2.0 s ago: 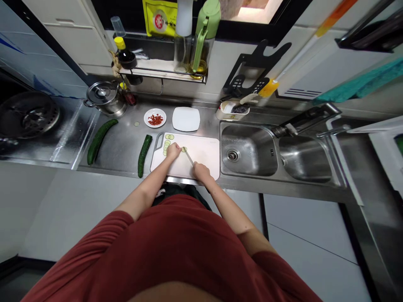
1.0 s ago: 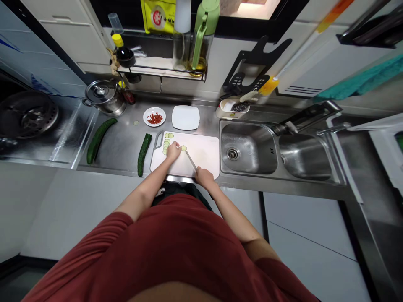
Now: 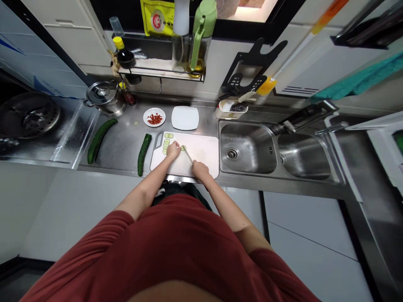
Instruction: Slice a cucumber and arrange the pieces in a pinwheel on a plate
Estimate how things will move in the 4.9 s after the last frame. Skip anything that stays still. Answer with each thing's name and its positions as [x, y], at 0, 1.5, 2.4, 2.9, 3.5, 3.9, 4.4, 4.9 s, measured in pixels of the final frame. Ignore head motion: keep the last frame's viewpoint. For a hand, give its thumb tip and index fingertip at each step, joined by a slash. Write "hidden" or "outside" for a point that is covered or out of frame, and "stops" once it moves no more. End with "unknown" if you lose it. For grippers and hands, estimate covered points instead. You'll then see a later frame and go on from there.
kitchen knife: [190, 159] [206, 153] stops
cucumber slice: [183, 148] [184, 148] [183, 153] [166, 154] stops
left hand: [179, 148]/[179, 146] [182, 147]/[182, 146] [183, 153]/[181, 153] [166, 155]/[164, 155] [163, 154]/[162, 154] [162, 154]/[162, 154] [164, 148]/[162, 145] [170, 137]/[169, 133]
right hand: [195, 166]/[194, 165] [206, 160]/[209, 156] [206, 160]/[207, 159] stops

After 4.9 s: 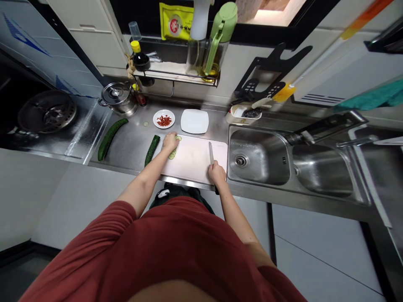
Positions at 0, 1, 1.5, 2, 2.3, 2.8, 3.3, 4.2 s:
kitchen knife: [212, 158] [211, 158] [211, 158] [211, 157] [211, 158] [201, 164] [198, 166] [197, 168]
cucumber slice: [179, 138] [186, 143] [193, 155] stops
left hand: [178, 139]/[177, 135] [184, 143]/[184, 142] [191, 155]/[191, 154] [189, 154]/[190, 153] stops
right hand: [213, 166]/[213, 165] [212, 165]/[213, 165] [212, 165]/[213, 165] [212, 165]/[213, 165] [213, 165]/[214, 164] [204, 173]/[205, 169] [201, 175]/[202, 173] [201, 177]/[200, 175]

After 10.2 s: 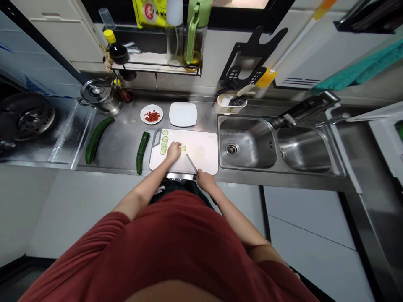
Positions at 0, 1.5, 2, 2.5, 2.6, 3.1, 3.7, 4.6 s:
kitchen knife: [193, 165] [202, 149] stops
cucumber slice: [183, 148] [183, 148] [170, 153] [163, 154] stops
cucumber slice: [165, 132] [165, 132] [165, 132] [165, 132] [165, 132] [165, 132] [166, 132] [183, 147]
left hand: [178, 147]/[181, 145] [183, 148]/[184, 148] [170, 153]/[168, 153] [161, 154]/[160, 153] [160, 154]/[160, 153] [163, 142]/[162, 140] [166, 133]/[165, 132] [180, 147]/[182, 145]
right hand: [198, 176]/[198, 174] [203, 156]/[205, 154] stops

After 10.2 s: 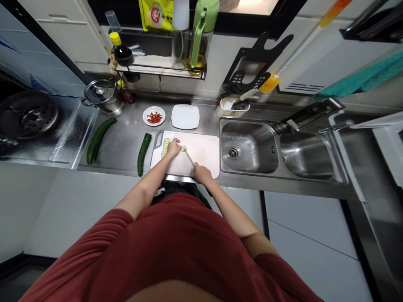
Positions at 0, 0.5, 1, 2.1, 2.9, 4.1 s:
cucumber slice: [183, 148] [183, 148] [184, 149] [184, 148] [184, 148] [173, 157]
left hand: [180, 147]/[180, 143] [180, 147]/[180, 143] [180, 147]/[180, 143] [179, 147]/[181, 144] [182, 149]/[183, 147] [173, 157]/[172, 156]

